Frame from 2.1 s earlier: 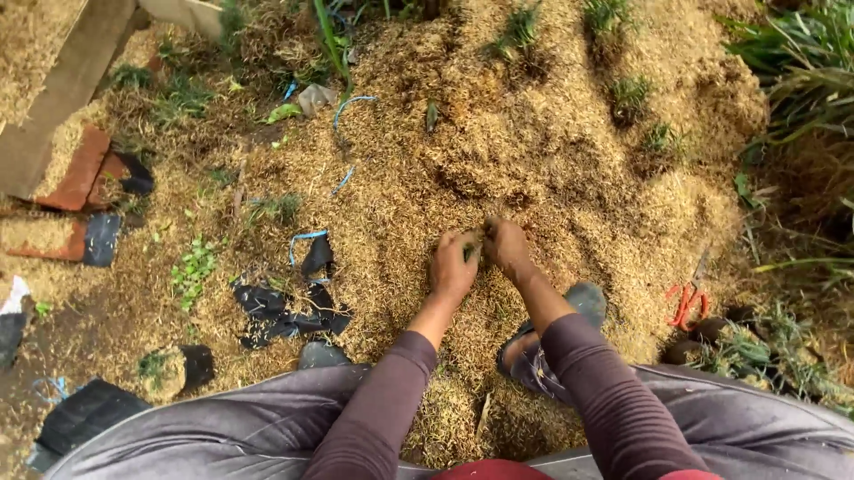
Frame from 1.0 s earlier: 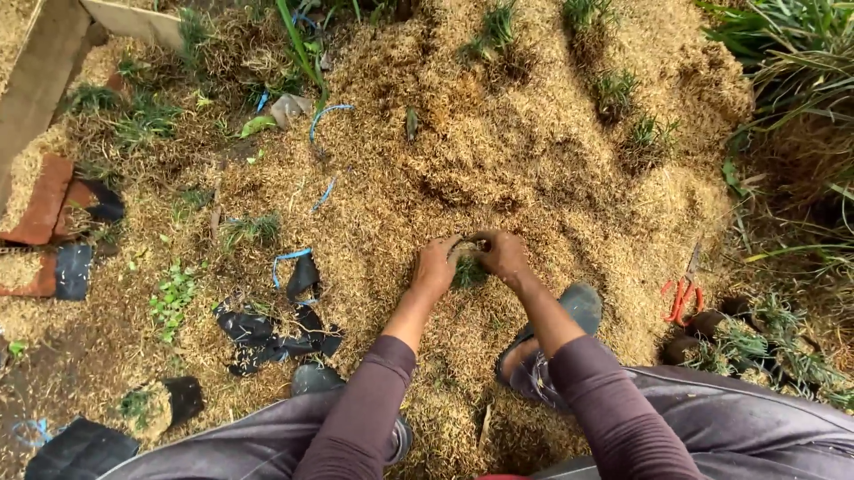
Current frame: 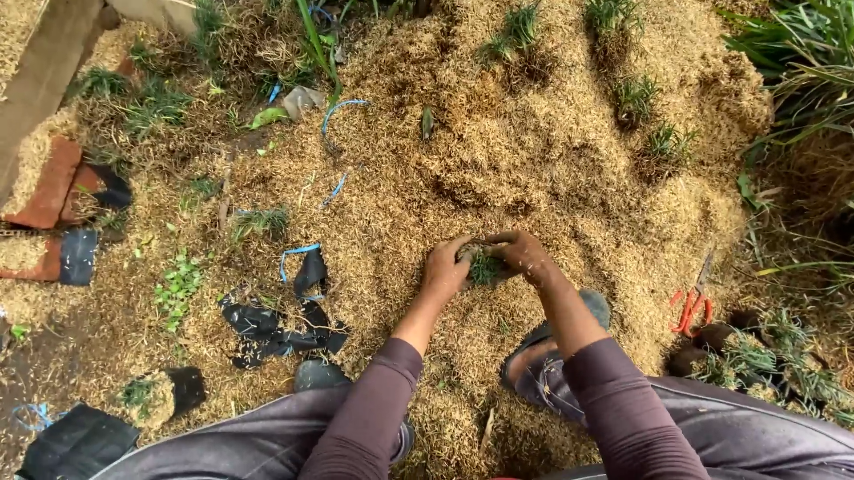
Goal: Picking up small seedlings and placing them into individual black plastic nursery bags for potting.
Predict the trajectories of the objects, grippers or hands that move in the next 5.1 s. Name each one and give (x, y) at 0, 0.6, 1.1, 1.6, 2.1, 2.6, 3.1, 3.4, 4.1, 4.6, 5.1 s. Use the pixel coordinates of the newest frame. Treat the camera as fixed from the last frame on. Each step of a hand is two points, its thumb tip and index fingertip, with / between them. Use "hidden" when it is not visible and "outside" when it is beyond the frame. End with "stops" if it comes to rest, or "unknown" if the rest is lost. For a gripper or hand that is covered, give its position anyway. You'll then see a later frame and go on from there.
left hand: (471, 251)/(472, 239) (457, 259)/(466, 243) (458, 265)/(465, 243) (456, 267)/(462, 245) (457, 269)/(462, 247) (482, 273)/(468, 247) (470, 284)/(476, 267) (470, 284)/(475, 273) (476, 249)/(470, 244) (458, 255)/(461, 251) (491, 280)/(482, 251)
right hand: (489, 252)/(486, 240) (477, 246)/(473, 240) (482, 254)/(478, 247) (476, 252)/(474, 243) (483, 252)/(479, 247) (510, 273)/(506, 272) (462, 241)/(453, 232) (466, 261)/(458, 251) (479, 251)/(481, 240) (480, 235)/(479, 229) (497, 267)/(493, 258)

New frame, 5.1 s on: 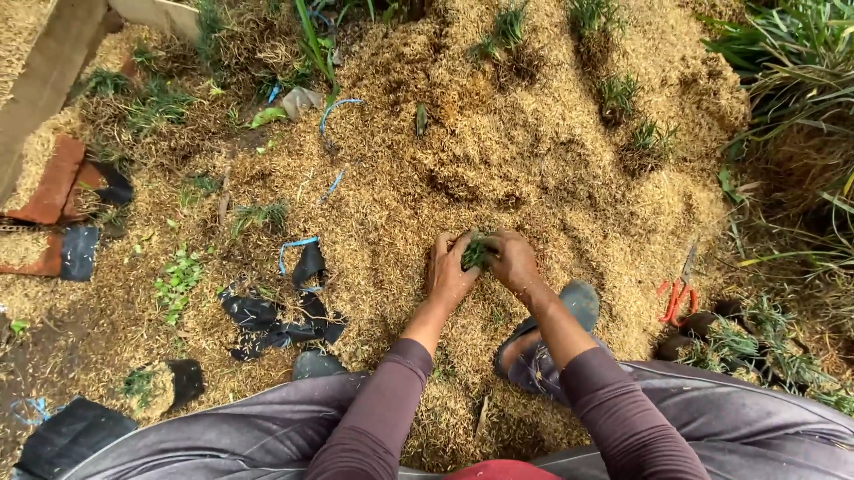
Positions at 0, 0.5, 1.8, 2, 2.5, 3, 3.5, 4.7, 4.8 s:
seedling in black nursery bag: (475, 253) (474, 244) (462, 250) (457, 248) (455, 250) (461, 248) (462, 251) (466, 258) (466, 263)
left hand: (480, 267)/(471, 239) (465, 255)/(462, 235) (461, 259)/(438, 248) (464, 258)/(454, 268) (453, 264)/(454, 267) (457, 263)/(455, 269) (450, 259)/(443, 249) (447, 247)/(457, 241) (447, 249)/(453, 245)
right hand: (486, 254)/(482, 246) (483, 248)/(486, 233) (482, 251)/(482, 246) (473, 246)/(481, 235) (470, 253)/(456, 233) (469, 264)/(466, 242) (475, 251)/(469, 239) (464, 249)/(457, 240) (464, 252)/(457, 241)

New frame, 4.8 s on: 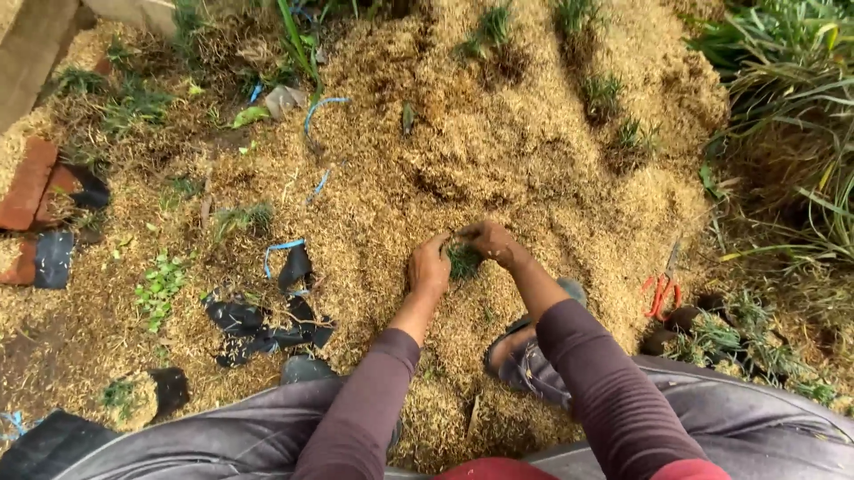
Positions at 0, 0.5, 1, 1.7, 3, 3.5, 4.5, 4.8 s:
seedling in black nursery bag: (463, 259) (470, 251) (463, 248) (510, 232) (470, 271) (479, 280) (473, 282) (477, 274)
left hand: (444, 244)/(449, 240) (450, 250)/(444, 251) (449, 245)/(446, 242) (487, 209)/(476, 211) (448, 274)/(447, 260) (461, 283)/(476, 270) (456, 279)/(453, 266) (455, 279)/(466, 261)
right hand: (461, 248)/(453, 237) (484, 238)/(480, 228) (473, 251)/(470, 237) (532, 233)/(519, 237) (468, 290)/(474, 256) (497, 258)/(492, 244) (477, 264)/(468, 261) (476, 261)/(469, 254)

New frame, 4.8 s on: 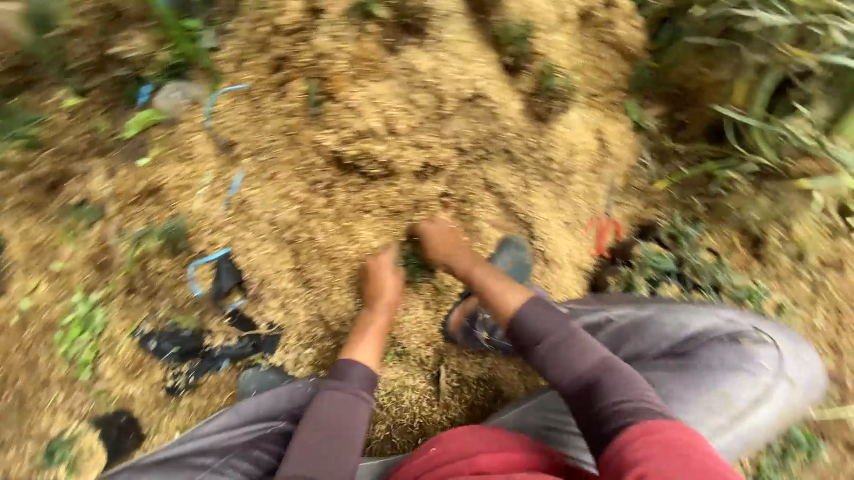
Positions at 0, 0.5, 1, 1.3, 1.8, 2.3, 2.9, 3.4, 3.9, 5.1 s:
seedling in black nursery bag: (415, 260) (521, 218) (612, 239) stops
black plastic nursery bag: (226, 277) (226, 277) (226, 277) (200, 299) (225, 195) (297, 217) (332, 239) (321, 257) (261, 240) (334, 253)
left hand: (395, 269)/(403, 248) (404, 229)/(399, 205) (292, 253)/(275, 237) (211, 300)/(192, 305) (216, 232)/(232, 225) (270, 226)/(283, 208) (337, 236)/(323, 231) (319, 259)/(310, 242) (254, 237)/(251, 229) (340, 255)/(325, 238)
right hand: (416, 246)/(409, 240) (531, 213)/(520, 207) (674, 246)/(681, 248) (584, 182)/(573, 171) (247, 214)/(260, 203) (290, 216)/(304, 208) (337, 240)/(347, 233) (327, 237)/(327, 231) (350, 258)/(341, 226) (357, 242)/(365, 227)

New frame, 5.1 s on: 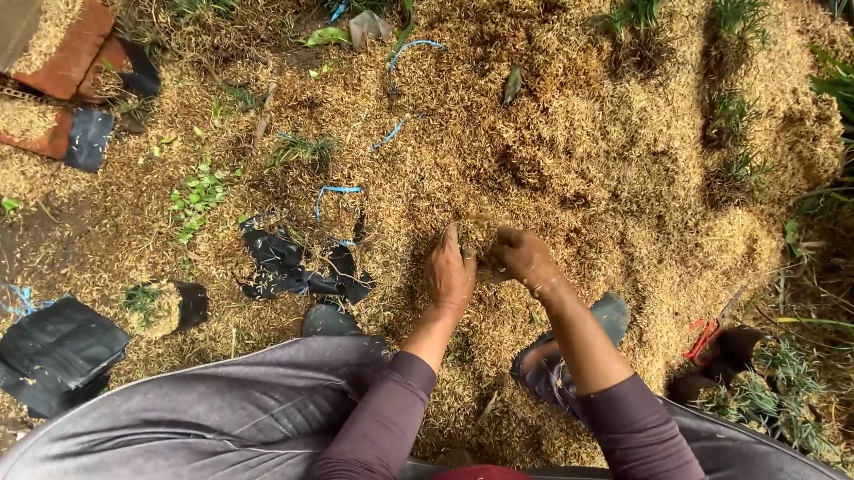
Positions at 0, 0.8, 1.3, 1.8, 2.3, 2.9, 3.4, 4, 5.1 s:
black plastic nursery bag: (478, 249) (483, 245) (494, 238) (509, 248) (493, 245) (493, 245) (493, 245) (493, 245) (476, 236)
green grassy seedling with roots: (639, 23) (639, 23) (639, 23) (649, 34) (618, 56) (558, 125) (570, 178) (604, 240) (530, 240)
left hand: (465, 247)/(458, 224) (463, 247)/(459, 223) (471, 256)/(465, 206) (503, 226)/(479, 195) (527, 227)/(510, 198) (527, 214)/(513, 198) (524, 210)/(518, 201) (560, 257)/(533, 238) (464, 237)/(455, 218)
right hand: (491, 244)/(498, 230) (498, 246)/(492, 231) (521, 191)/(534, 173) (636, 73)/(649, 70) (615, 95)/(633, 80) (550, 145)/(567, 137) (552, 200)/(558, 202) (574, 235)/(573, 228) (498, 227)/(510, 217)

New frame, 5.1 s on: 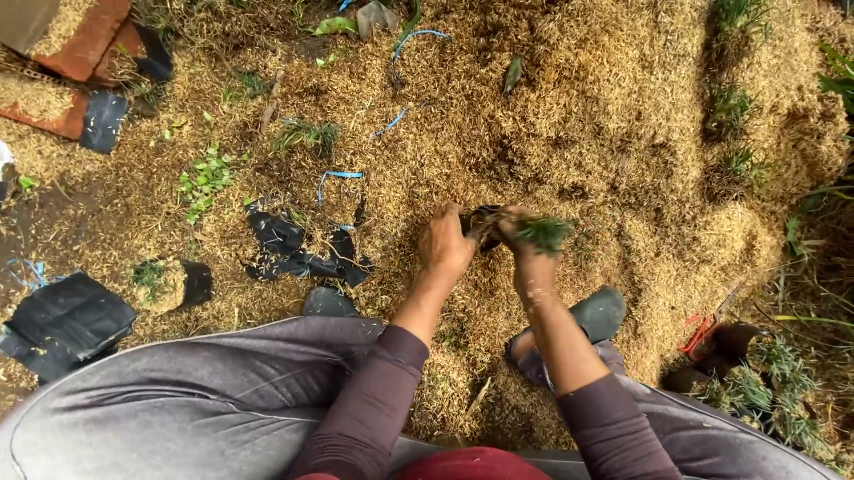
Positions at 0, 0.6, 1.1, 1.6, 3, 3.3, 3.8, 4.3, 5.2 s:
black plastic nursery bag: (479, 228) (476, 225) (469, 245) (479, 239) (486, 236) (486, 240) (480, 240) stops
green grassy seedling with roots: (532, 233) (502, 202) (465, 227) (481, 222) (481, 221) (482, 220) (477, 218) (466, 216) (471, 222)
left hand: (468, 231)/(459, 211) (464, 226)/(464, 221) (458, 238)/(455, 230) (462, 240)/(466, 214) stops
right hand: (502, 221)/(514, 212) (492, 214)/(492, 199) (475, 240)/(476, 234) (478, 241)/(481, 234) (504, 251)/(501, 247) (482, 267)/(479, 255) (502, 263)/(514, 240) (492, 223)/(509, 192) (497, 222)/(495, 204)

